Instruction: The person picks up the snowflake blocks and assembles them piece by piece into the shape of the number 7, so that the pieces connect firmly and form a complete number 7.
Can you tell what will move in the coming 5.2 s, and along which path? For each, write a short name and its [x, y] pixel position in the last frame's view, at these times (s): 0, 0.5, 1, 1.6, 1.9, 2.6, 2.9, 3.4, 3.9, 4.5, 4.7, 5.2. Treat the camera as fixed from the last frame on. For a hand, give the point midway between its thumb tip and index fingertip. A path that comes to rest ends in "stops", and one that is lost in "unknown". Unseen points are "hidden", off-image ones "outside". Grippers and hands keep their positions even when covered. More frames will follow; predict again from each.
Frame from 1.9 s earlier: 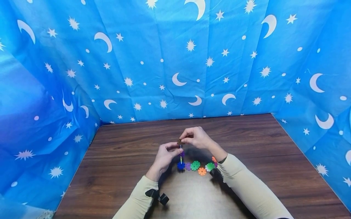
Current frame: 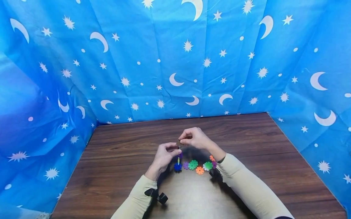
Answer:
right hand: [182, 141] [182, 141] [183, 143] [183, 141] [186, 138] [194, 145] [198, 150] [202, 156] stops

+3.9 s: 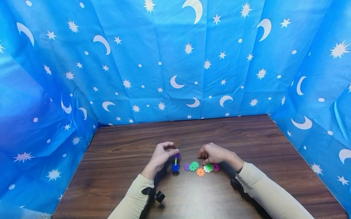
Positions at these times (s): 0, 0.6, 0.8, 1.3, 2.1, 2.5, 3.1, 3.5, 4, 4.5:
dark brown snowflake block: [201, 161] [201, 161] [201, 162] [200, 161] [196, 151] [193, 146] [186, 141] [184, 139] [182, 138] [181, 139]
right hand: [203, 161] [204, 161] [204, 161] [204, 159] [198, 149] [196, 144] [189, 138] [187, 136] [185, 134] [184, 135]

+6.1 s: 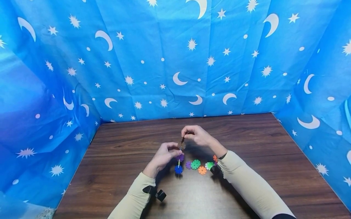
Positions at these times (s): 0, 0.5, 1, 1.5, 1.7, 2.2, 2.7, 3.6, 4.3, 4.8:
right hand: [186, 136] [186, 138] [186, 138] [188, 138] [188, 138] [190, 136] [192, 144] [189, 159] [189, 163] [189, 164]

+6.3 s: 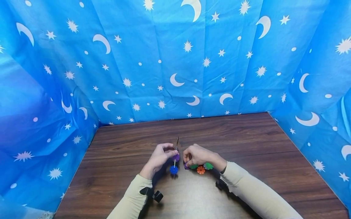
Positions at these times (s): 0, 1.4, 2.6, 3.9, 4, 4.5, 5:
purple snowflake block: [186, 165] [185, 149] [183, 134] [181, 135] [181, 135] [180, 137] [181, 138]
right hand: [189, 164] [187, 147] [185, 131] [183, 132] stops

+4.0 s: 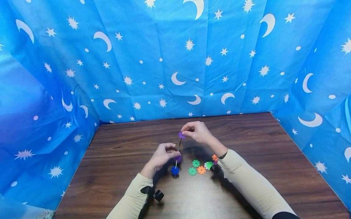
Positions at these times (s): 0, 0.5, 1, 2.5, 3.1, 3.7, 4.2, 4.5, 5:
purple snowflake block: [182, 135] [181, 137] [182, 138] [182, 137] [180, 137] [177, 138] stops
right hand: [184, 132] [184, 134] [184, 135] [190, 133] [195, 146] [197, 157] [197, 161] stops

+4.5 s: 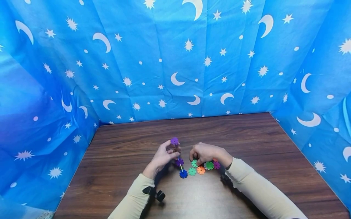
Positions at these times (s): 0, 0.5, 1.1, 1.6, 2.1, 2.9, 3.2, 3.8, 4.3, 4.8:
purple snowflake block: [174, 142] [175, 141] [176, 145] [177, 144] [178, 144] [179, 144] stops
green snowflake block: [195, 163] [194, 161] [194, 161] [192, 156] [190, 148] [186, 138] [184, 136] [182, 136] stops
right hand: [197, 163] [197, 161] [197, 159] [195, 154] [192, 146] [188, 136] [186, 133] [185, 132] stops

